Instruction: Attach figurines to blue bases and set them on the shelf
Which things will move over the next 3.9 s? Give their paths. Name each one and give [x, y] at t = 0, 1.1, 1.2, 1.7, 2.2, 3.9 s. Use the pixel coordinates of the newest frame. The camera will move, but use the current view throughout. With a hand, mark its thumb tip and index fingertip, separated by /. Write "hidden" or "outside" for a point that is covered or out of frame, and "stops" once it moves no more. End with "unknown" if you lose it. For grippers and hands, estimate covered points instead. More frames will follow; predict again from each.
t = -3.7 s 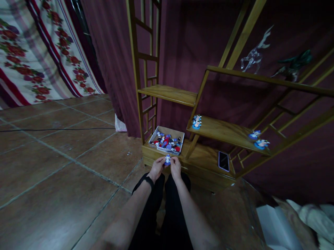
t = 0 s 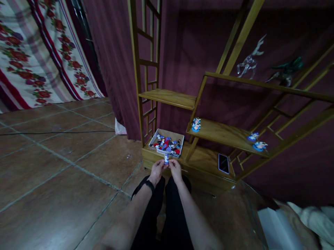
left hand: [166, 161]/[165, 161] [168, 164]/[167, 162] [169, 165]/[168, 161] [169, 165]/[166, 161] stops

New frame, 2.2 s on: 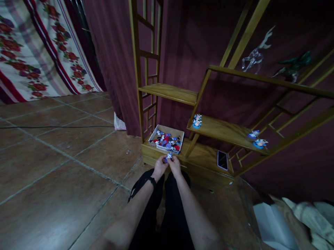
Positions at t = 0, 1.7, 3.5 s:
white duck figurine on purple base: [168, 158] [168, 158] [166, 182]
left hand: [169, 164]/[168, 158] [169, 163]/[167, 159] [169, 191]/[168, 182]
right hand: [169, 159]/[168, 159] [168, 159]/[167, 159] [169, 187]/[167, 179]

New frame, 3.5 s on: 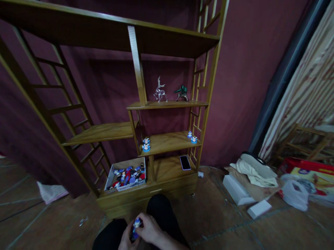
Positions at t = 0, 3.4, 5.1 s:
white duck figurine on purple base: [136, 227] [155, 141] [155, 141]
duck figurine on purple base: [190, 135] [189, 135] [165, 140]
right hand: [140, 230]/[136, 223] [186, 130]/[187, 129] [162, 143]/[163, 137]

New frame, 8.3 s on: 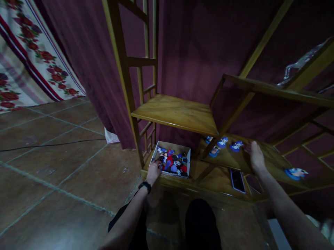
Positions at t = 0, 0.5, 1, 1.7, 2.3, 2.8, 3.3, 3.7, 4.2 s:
small white duck figurine: hidden hidden hidden [184, 193] [194, 209] [194, 210] [191, 209] [188, 208] [189, 216]
round purple-blue base: hidden hidden hidden hidden hidden [169, 162] [170, 190] [178, 210] [182, 219]
left hand: [160, 166]/[163, 163] [165, 162]/[166, 155] unknown
right hand: [255, 143]/[248, 143] [255, 143]/[248, 142] [256, 142]/[249, 141] [200, 195]/[196, 186] [195, 212]/[192, 208] [194, 212]/[190, 210] [195, 210]/[191, 205] [187, 210]/[186, 201] [188, 220]/[187, 209]

